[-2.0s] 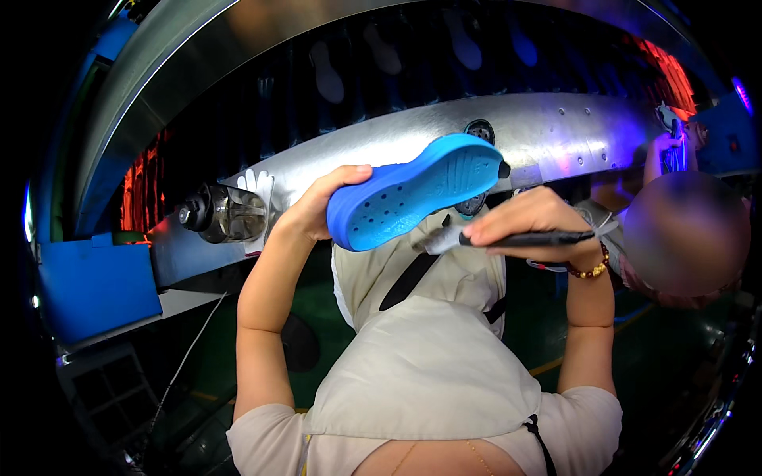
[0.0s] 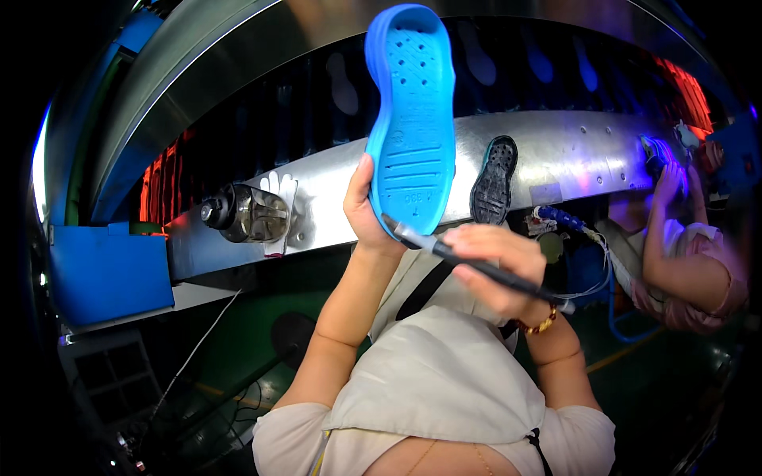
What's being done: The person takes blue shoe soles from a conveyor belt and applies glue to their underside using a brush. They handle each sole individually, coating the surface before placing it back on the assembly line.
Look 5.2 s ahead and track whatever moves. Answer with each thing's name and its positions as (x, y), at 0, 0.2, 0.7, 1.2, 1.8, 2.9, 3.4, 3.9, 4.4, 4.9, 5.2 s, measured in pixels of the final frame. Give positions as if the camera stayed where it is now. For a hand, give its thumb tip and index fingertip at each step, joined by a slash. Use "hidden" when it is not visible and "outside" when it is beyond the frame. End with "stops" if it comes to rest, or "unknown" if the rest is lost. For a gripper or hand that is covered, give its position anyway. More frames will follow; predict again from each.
black-handled glue brush: (470, 262) (466, 261) (466, 300) (496, 268) (513, 230) (499, 226) (533, 203) (520, 209) (535, 213) (541, 186) (485, 160)
blue shoe sole: (412, 125) (413, 118) (445, 127) (465, 211) (437, 202) (433, 124) outside stops
blue shoe sole: hidden hidden hidden hidden hidden outside outside outside outside (420, 174) (435, 187)
left hand: (360, 154)/(410, 127) (355, 146)/(405, 118) (372, 132)/(425, 126) (432, 178)/(451, 194) (409, 180)/(420, 190) (373, 126)/(416, 113) outside outside outside (389, 167)/(443, 164) (378, 170)/(456, 171)
right hand: (464, 254)/(460, 234) (452, 267)/(448, 246) (455, 304)/(446, 294) (487, 268)/(474, 262) (505, 242)/(496, 228) (502, 229)/(488, 215) (539, 201)/(528, 191) (522, 206)/(512, 197) (530, 212)/(528, 200) (546, 191)/(542, 174) (486, 159)/(478, 149)

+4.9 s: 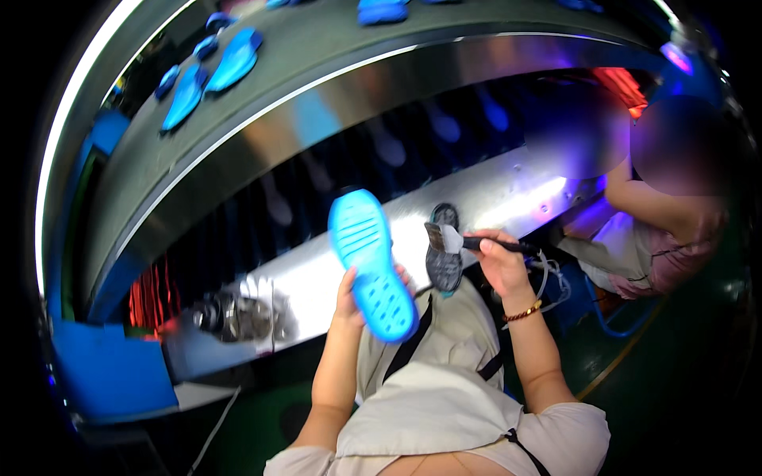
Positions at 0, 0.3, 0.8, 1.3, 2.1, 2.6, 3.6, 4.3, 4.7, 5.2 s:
black-handled glue brush: (479, 243) (424, 236) (403, 273) (414, 272) (431, 279) (437, 290) (464, 315) (455, 299) (419, 284) (431, 328)
blue shoe sole: (371, 264) (388, 272) (382, 265) (388, 276) (336, 254) (330, 250) (408, 294) (352, 273) (377, 274) (353, 275)
left hand: (342, 266)/(389, 250) (336, 268)/(402, 253) (340, 264)/(381, 245) (334, 264)/(388, 243) (282, 268)/(346, 227) (277, 259)/(341, 221) (378, 292)/(399, 293) (293, 263)/(330, 250) (325, 256)/(386, 237) (301, 258)/(361, 228)
right hand: (484, 246)/(477, 233) (424, 236)/(415, 228) (392, 276)/(386, 263) (401, 281)/(393, 267) (427, 290)/(416, 278) (441, 300)/(431, 291) (455, 329)/(439, 321) (459, 310)/(446, 297) (412, 289)/(404, 279) (417, 339)/(407, 332)

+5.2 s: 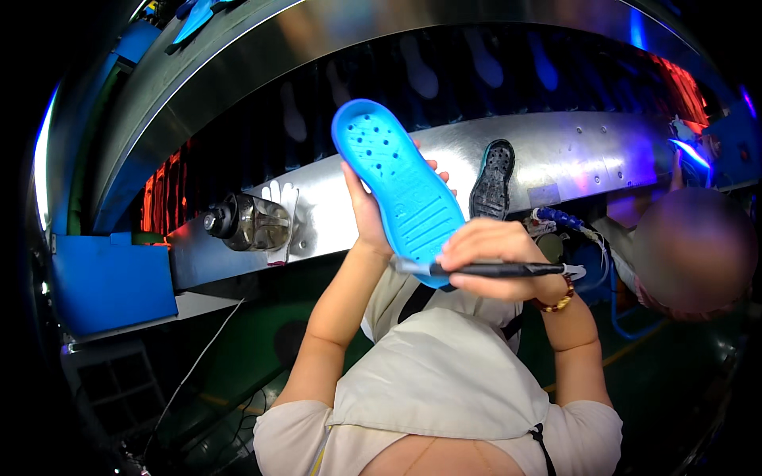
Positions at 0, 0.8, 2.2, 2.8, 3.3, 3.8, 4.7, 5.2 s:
black-handled glue brush: (479, 269) (474, 242) (521, 253) (547, 152) (549, 186) (535, 190) (558, 187) (502, 190)
blue shoe sole: (399, 190) (405, 130) (451, 220) (445, 179) outside outside stops
blue shoe sole: hidden hidden hidden hidden outside outside outside (453, 219)
left hand: (342, 163)/(419, 141) (359, 159)/(409, 133) (418, 192)/(437, 202) (398, 161)/(437, 166) outside outside (373, 69)/(400, 38) (393, 191)/(478, 198)
right hand: (461, 278)/(453, 267) (467, 250)/(460, 234) (507, 265)/(495, 257) (540, 147)/(535, 135) (558, 186)/(549, 173) (539, 187)/(531, 177) (560, 195)/(561, 179) (500, 189)/(493, 177)

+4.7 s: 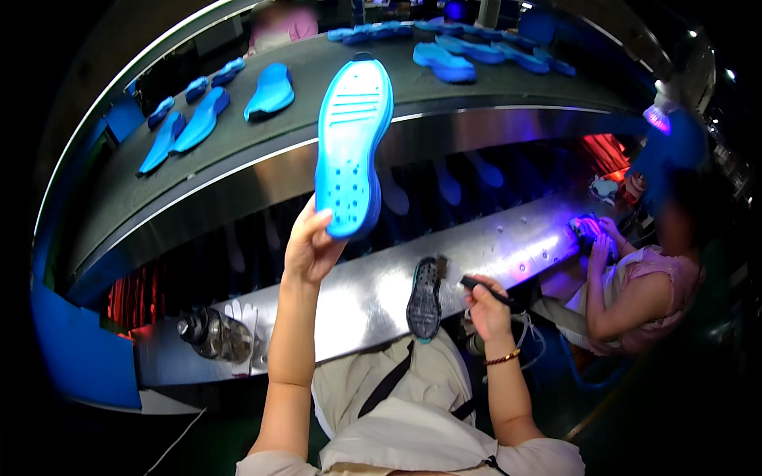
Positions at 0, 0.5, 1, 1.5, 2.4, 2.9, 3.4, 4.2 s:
black-handled glue brush: (474, 284) (425, 297) (408, 352) (410, 319) (424, 330) (412, 328) (446, 347) (452, 331)
blue shoe sole: (352, 145) (387, 325) (358, 315) (371, 320) (333, 291) (371, 267) (410, 320) (379, 320)
left hand: (318, 217)/(336, 191) (339, 308)/(407, 307) (317, 303)/(365, 293) (325, 302)/(376, 290) (279, 287)/(343, 265) (315, 298)/(365, 276) (375, 310)/(400, 315) (326, 296)/(357, 307)
right hand: (476, 291)/(476, 278) (424, 297)/(417, 288) (398, 356)/(393, 347) (402, 331)/(393, 322) (422, 345)/(414, 332) (420, 323)/(413, 313) (437, 366)/(425, 358) (445, 346)/(435, 334)

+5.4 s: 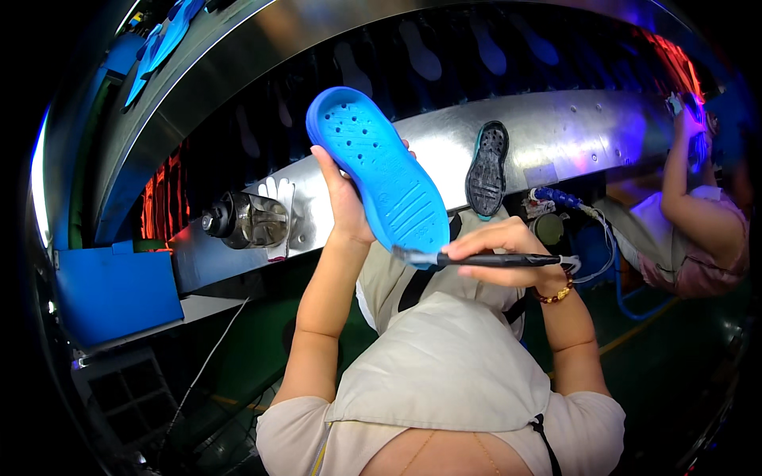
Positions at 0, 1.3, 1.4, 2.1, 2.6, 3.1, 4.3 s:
black-handled glue brush: (479, 259) (480, 285) (479, 288) (521, 248) (507, 179) (527, 194) (553, 183)
blue shoe sole: (380, 176) (426, 130) (433, 135) (453, 215) (451, 168) (417, 46) outside
left hand: (308, 152)/(386, 130) (371, 137)/(418, 132) (376, 141)/(420, 138) (416, 191)/(428, 199) (396, 160)/(429, 165) (322, 72)/(384, 59) outside
right hand: (466, 272)/(456, 254) (458, 279)/(454, 268) (460, 292)/(453, 282) (503, 251)/(490, 240) (492, 183)/(483, 173) (532, 195)/(517, 185) (541, 183)/(539, 166)

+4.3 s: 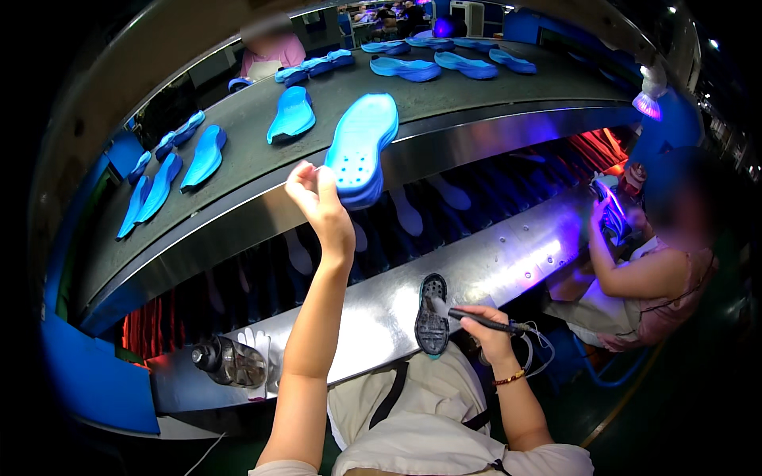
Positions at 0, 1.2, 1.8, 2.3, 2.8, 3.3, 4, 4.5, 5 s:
black-handled glue brush: (474, 318) (419, 362) (436, 323) (449, 354) (439, 331) (444, 356) (472, 349) (453, 322) (449, 356)
blue shoe sole: (361, 149) (372, 327) (388, 327) (354, 305) (361, 285) (423, 306) (408, 335) (376, 312) (376, 325)
left hand: (334, 169)/(318, 159) (334, 322)/(383, 313) (342, 316)/(391, 303) (304, 308)/(370, 284) (319, 295)/(375, 270) (378, 312)/(407, 306) (371, 319)/(393, 327) (328, 295)/(384, 288) (335, 301)/(379, 288)
right hand: (463, 321)/(460, 308) (410, 366)/(404, 357) (424, 334)/(416, 324) (441, 365)/(431, 354) (439, 336)/(428, 326) (441, 369)/(428, 358) (464, 361)/(451, 352) (447, 331)/(439, 319) (435, 360)/(428, 351)

